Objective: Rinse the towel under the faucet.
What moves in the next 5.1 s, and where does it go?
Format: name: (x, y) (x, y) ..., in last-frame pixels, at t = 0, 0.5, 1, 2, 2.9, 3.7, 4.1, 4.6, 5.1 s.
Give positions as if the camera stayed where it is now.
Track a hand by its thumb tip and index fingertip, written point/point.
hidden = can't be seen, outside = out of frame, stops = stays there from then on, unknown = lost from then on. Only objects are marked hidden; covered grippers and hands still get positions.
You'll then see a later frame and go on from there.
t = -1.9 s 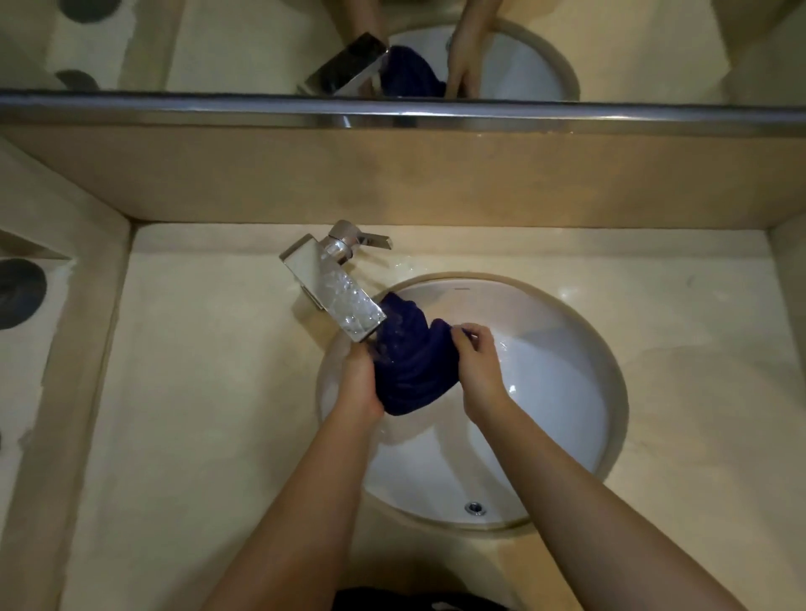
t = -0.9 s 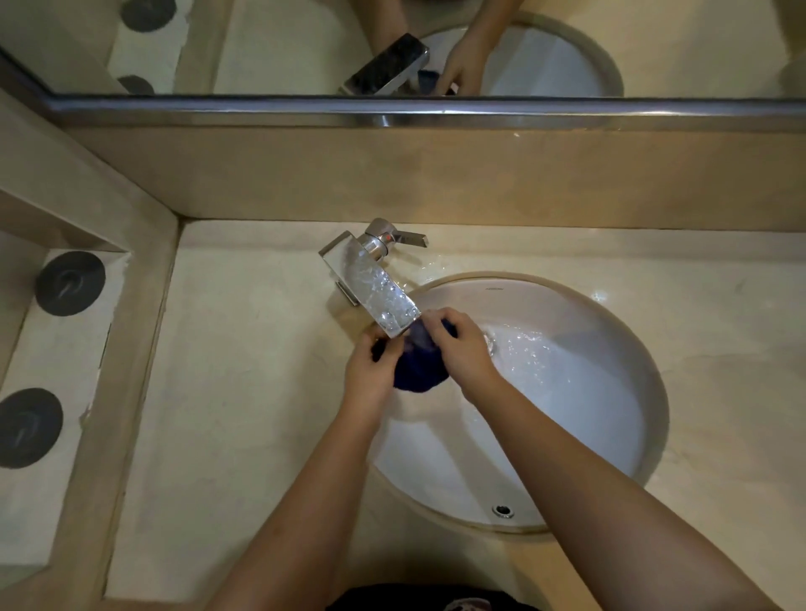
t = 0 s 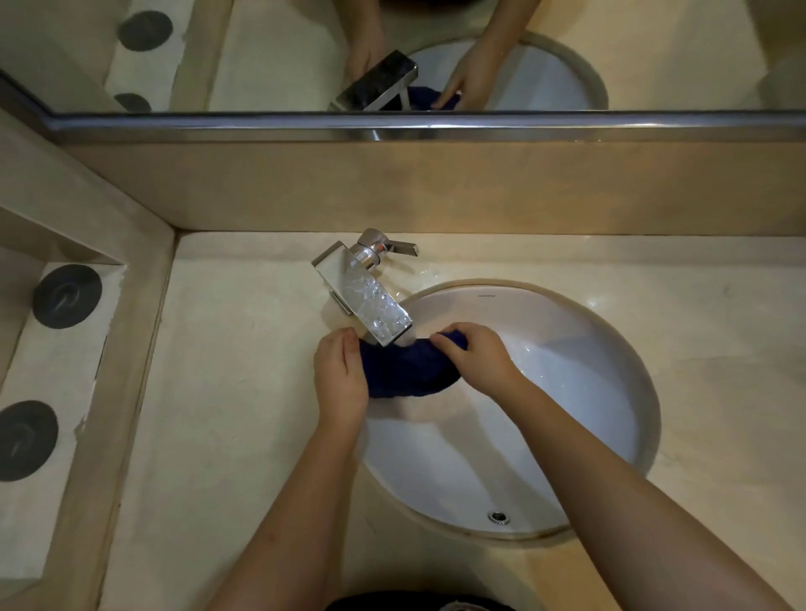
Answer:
dark blue towel: (408, 368) (395, 380) (406, 384) (417, 376) (409, 406) (475, 365) (455, 376) (425, 392) (395, 399)
left hand: (344, 333)/(359, 334) (390, 328)/(405, 344) (370, 352)/(384, 364) (370, 376)/(376, 350) (389, 365)/(401, 372) (450, 321)/(455, 281) (479, 352)/(442, 332) (439, 360)/(442, 370) (347, 360)/(352, 394)
right hand: (432, 333)/(434, 341) (403, 333)/(401, 364) (433, 310)/(425, 345) (445, 337)/(433, 338) (435, 390)/(441, 384) (502, 312)/(517, 303) (489, 338)/(450, 328) (392, 417)/(386, 394) (421, 411)/(416, 397)

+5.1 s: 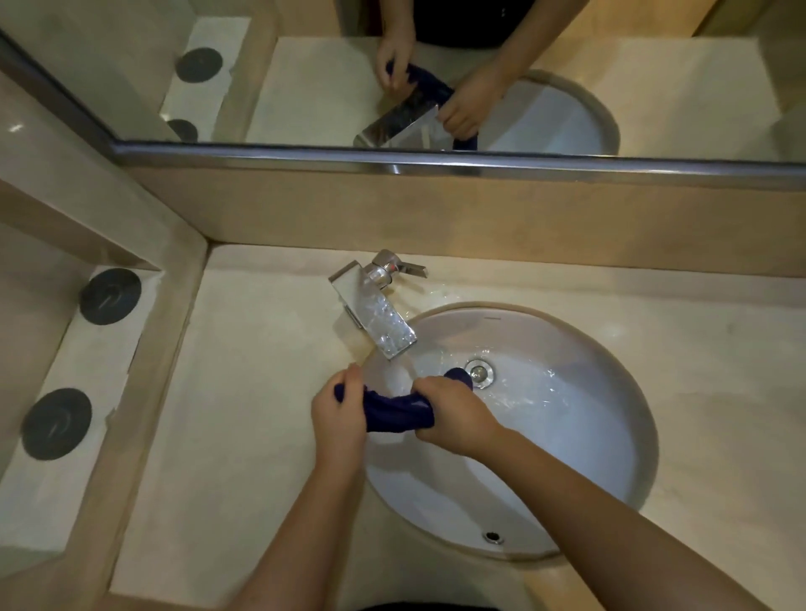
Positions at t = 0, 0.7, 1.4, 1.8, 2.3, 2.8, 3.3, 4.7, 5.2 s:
dark blue towel: (398, 411) (394, 381) (399, 380) (392, 384) (427, 374) (413, 399) (427, 388) (393, 387) (397, 387)
left hand: (355, 371)/(358, 402) (371, 404)/(366, 392) (398, 395)/(392, 384) (377, 406)/(377, 382) (388, 361)/(411, 371) (379, 385)/(408, 401) (383, 346)/(389, 354) (368, 347)/(374, 361) (383, 344)/(381, 336)
right hand: (422, 424)/(419, 410) (418, 383)/(415, 351) (408, 397)/(405, 349) (418, 387)/(405, 371) (455, 382)/(432, 354) (442, 402)/(425, 377) (472, 399)/(457, 367) (423, 343)/(417, 336) (419, 340)/(403, 369)

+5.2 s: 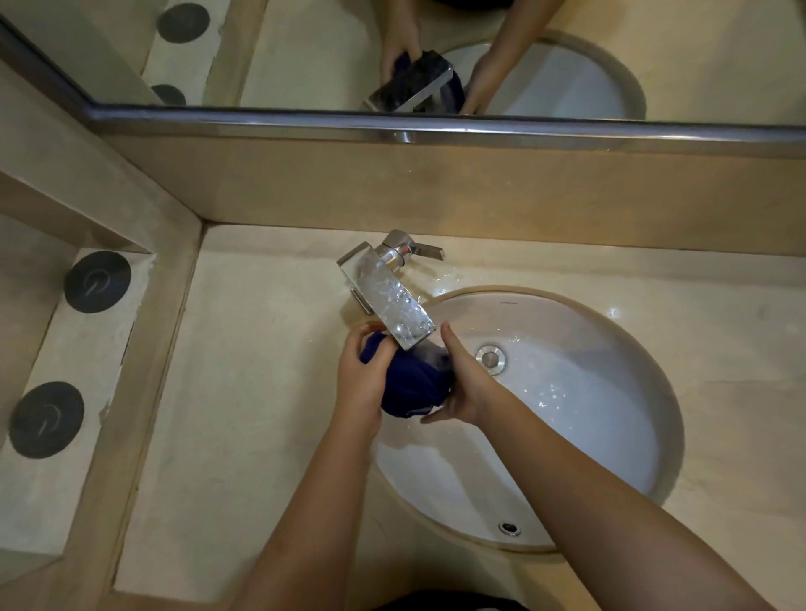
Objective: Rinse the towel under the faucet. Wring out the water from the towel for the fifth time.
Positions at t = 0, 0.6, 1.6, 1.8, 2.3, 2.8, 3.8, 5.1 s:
dark blue towel: (411, 378) (423, 376) (430, 378) (433, 373) (419, 376) (426, 379) (414, 372) (422, 421)
left hand: (397, 333)/(394, 324) (410, 355)/(428, 355) (417, 343)/(413, 345) (417, 334)/(410, 335) (413, 332)/(411, 333) (411, 340)/(415, 349) (398, 363)/(368, 347) (407, 375)/(416, 378)
right hand: (433, 328)/(416, 358) (437, 328)/(446, 341) (434, 329)/(436, 344) (443, 334)/(434, 335) (441, 403)/(434, 356) (445, 387)/(446, 362) (443, 365)/(432, 350) (458, 311)/(443, 296)

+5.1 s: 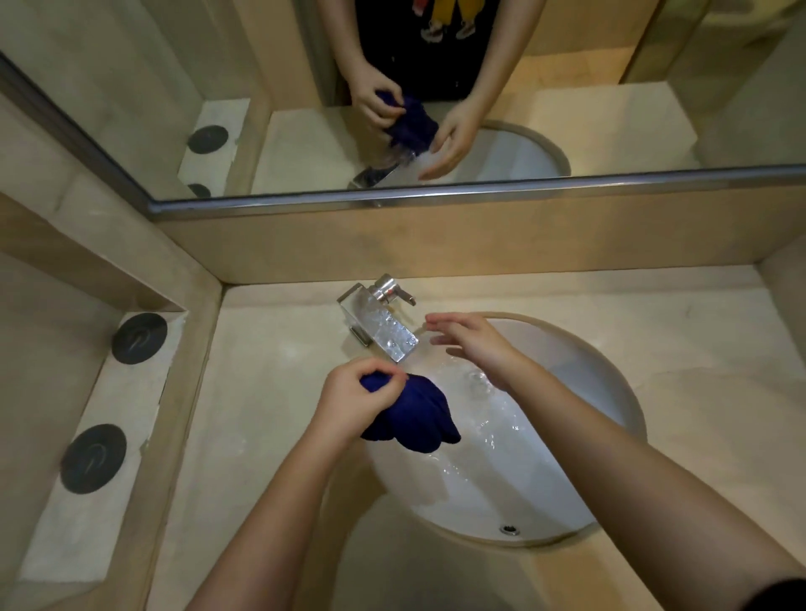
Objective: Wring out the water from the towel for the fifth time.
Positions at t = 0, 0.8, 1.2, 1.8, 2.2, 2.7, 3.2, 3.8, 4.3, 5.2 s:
dark blue towel: (413, 412) (450, 418) (450, 411) (455, 409) (494, 384) (519, 344) (543, 324) (526, 343) (525, 362) (532, 331)
left hand: (399, 377)/(405, 377) (455, 405)/(448, 407) (454, 409)/(448, 408) (461, 403)/(453, 407) (498, 363)/(483, 368) (544, 290)/(527, 318) (551, 370)/(497, 221) (532, 309)/(511, 312) (521, 295)/(503, 314) (503, 277)/(491, 308)
right hand: (435, 327)/(422, 318) (500, 412)/(497, 390) (488, 412)/(481, 385) (484, 414)/(475, 386) (500, 341)/(474, 337) (486, 380)/(499, 295) (529, 358)/(545, 317) (496, 373)/(524, 292) (560, 307)/(501, 325) (548, 284)/(563, 312)

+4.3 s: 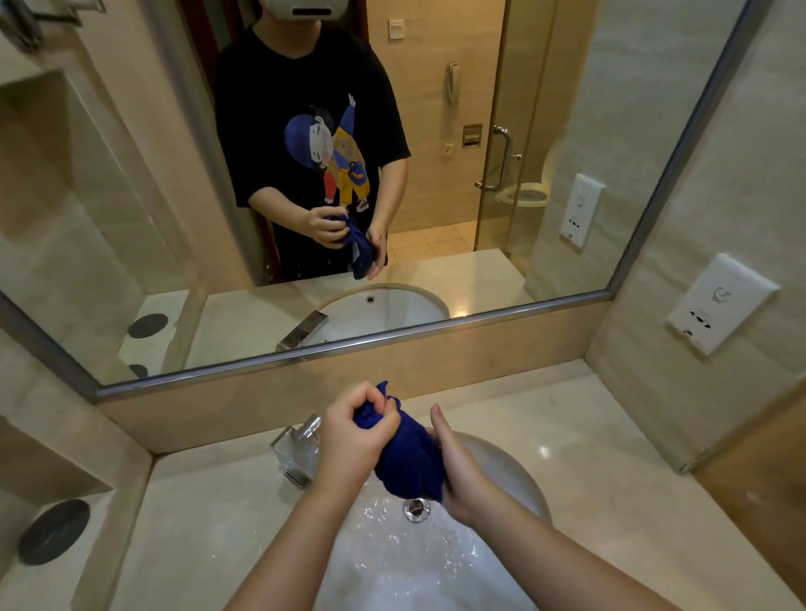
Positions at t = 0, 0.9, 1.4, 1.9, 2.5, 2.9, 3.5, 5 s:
dark blue towel: (408, 455) (409, 431) (419, 461) (404, 482) (404, 487) (408, 495) (400, 494) (406, 488)
left hand: (389, 406)/(379, 420) (386, 397)/(379, 420) (420, 484)/(400, 441) (378, 515)/(369, 476) (352, 512)/(357, 476) (347, 483)/(372, 457) (366, 474)/(376, 442) (356, 486)/(374, 470)
right hand: (428, 412)/(396, 434) (410, 397)/(426, 413) (408, 426)/(429, 421) (431, 484)/(420, 452) (434, 511)/(430, 477) (396, 505)/(408, 463) (400, 521)/(408, 494) (413, 533)/(417, 495)

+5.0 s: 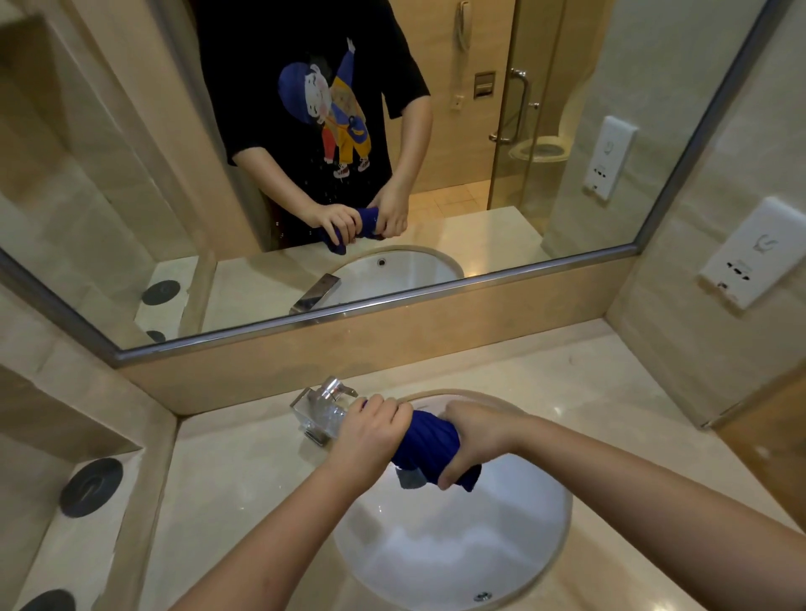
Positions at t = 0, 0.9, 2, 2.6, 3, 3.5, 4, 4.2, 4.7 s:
dark blue towel: (427, 445) (427, 452) (428, 440) (428, 427) (430, 424) (426, 438) (416, 406) (415, 371) (427, 317)
left hand: (377, 443)/(394, 428) (409, 482)/(410, 456) (389, 458)/(393, 421) (412, 439)/(409, 415) (414, 439)/(412, 417) (378, 460)/(387, 438) (365, 386)/(380, 386) (361, 368)/(379, 355) (416, 356)/(412, 338)
right hand: (436, 487)/(439, 451) (484, 474)/(455, 438) (443, 487)/(427, 449) (458, 417)/(436, 399) (475, 422)/(447, 399) (450, 463)/(431, 428) (431, 450)/(423, 412) (436, 401)/(429, 370) (454, 306)/(441, 285)

